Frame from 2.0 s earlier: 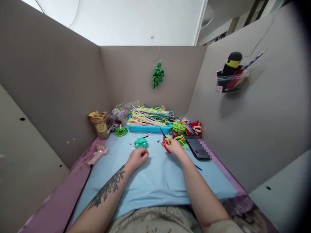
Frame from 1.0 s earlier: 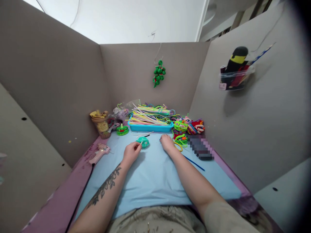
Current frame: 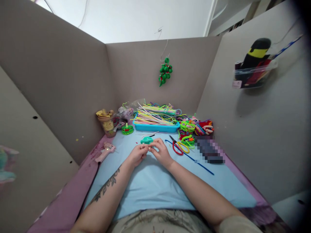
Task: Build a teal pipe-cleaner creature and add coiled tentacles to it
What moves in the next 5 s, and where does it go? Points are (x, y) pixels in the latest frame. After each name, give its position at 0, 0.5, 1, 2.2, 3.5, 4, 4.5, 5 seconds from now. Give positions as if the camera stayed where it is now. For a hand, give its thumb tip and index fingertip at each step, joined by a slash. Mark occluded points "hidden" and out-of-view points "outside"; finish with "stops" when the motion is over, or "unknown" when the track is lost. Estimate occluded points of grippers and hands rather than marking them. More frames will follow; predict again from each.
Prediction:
left hand: (150, 147)/(150, 150) (150, 147)/(145, 153) (150, 147)/(147, 152) (148, 144)/(148, 148) (150, 145)/(148, 150) (150, 146)/(149, 150) (140, 140)/(142, 140) (136, 138)/(137, 139)

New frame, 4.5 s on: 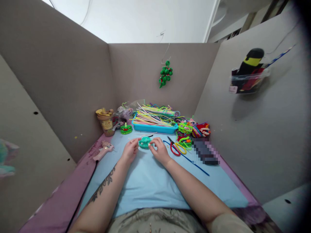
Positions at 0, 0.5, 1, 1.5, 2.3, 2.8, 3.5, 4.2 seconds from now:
short pale pipe-cleaner piece: (145, 145) (142, 144) (140, 142) (142, 145) (142, 144) (147, 147) stops
left hand: (139, 139)/(141, 140) (135, 138)/(136, 139) (140, 141)/(140, 143) (144, 145)/(141, 150) (143, 144)/(140, 150) (146, 148)/(147, 150) (148, 148)/(148, 150) (146, 148)/(148, 152)
right hand: (150, 146)/(149, 144) (146, 145)/(144, 145) (146, 144)/(145, 144) (146, 143)/(144, 140) (150, 142)/(146, 136) (148, 148)/(146, 147) (149, 145)/(150, 147) (149, 147)/(147, 149)

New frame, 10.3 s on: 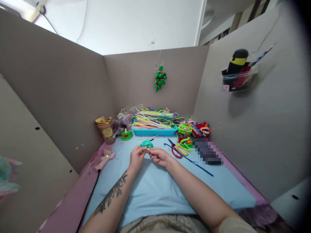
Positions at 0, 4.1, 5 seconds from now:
right hand: (149, 152)/(149, 152) (175, 137)/(160, 138) (169, 139)/(167, 134)

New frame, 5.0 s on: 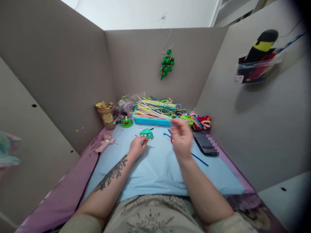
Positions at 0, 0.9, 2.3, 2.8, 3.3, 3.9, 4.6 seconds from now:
right hand: (171, 127)/(169, 121) (162, 124)/(160, 118) (150, 136)/(151, 138) (151, 139)/(149, 140) (150, 137)/(152, 138) (150, 139)/(150, 141) (149, 140)/(151, 141)

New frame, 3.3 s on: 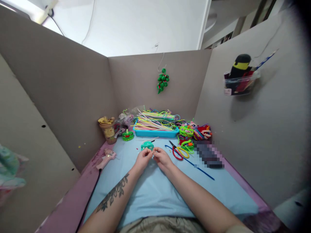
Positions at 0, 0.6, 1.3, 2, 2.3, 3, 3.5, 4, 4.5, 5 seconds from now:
right hand: (152, 152)/(153, 152) (152, 153)/(152, 155) (151, 154)/(153, 156) (152, 155)/(151, 157) (152, 156)/(151, 159) (153, 154)/(155, 157) (151, 153)/(154, 156) (151, 153)/(154, 154) (151, 152)/(153, 152) (151, 153)/(150, 152)

